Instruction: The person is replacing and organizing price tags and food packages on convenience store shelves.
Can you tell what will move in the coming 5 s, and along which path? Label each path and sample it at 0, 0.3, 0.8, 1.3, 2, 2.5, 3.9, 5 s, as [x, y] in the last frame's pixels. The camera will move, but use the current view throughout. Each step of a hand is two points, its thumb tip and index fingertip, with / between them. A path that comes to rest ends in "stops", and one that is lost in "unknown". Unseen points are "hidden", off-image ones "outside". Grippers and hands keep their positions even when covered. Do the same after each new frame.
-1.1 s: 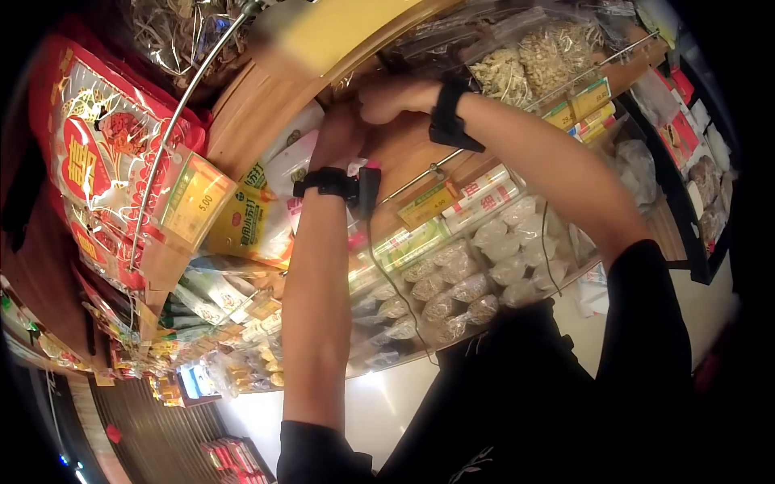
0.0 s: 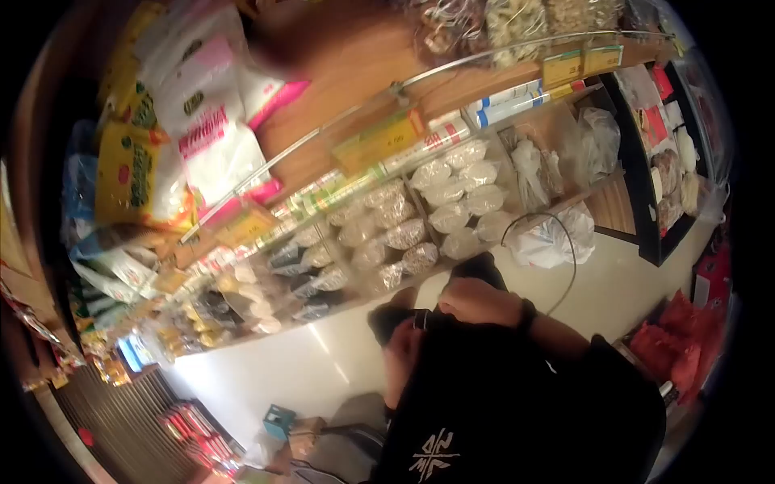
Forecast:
left hand: [417, 332]/[411, 321] [387, 346]/[378, 336] [369, 422]/[360, 413] [381, 464]/[377, 459] [378, 471]/[377, 467] outside outside outside
right hand: [450, 310]/[451, 310] [423, 321]/[424, 321] [398, 396]/[396, 393] [385, 458]/[382, 455] outside/[359, 479] outside outside outside

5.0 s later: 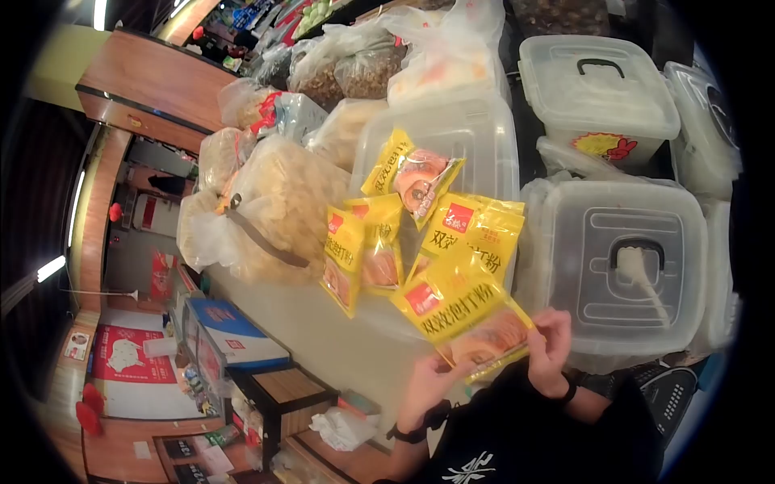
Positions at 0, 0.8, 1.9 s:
yellow baking powder packet: [466, 317] [420, 478] outside
left hand: [468, 366]/[465, 354] outside outside
right hand: [529, 335]/[540, 322] outside outside

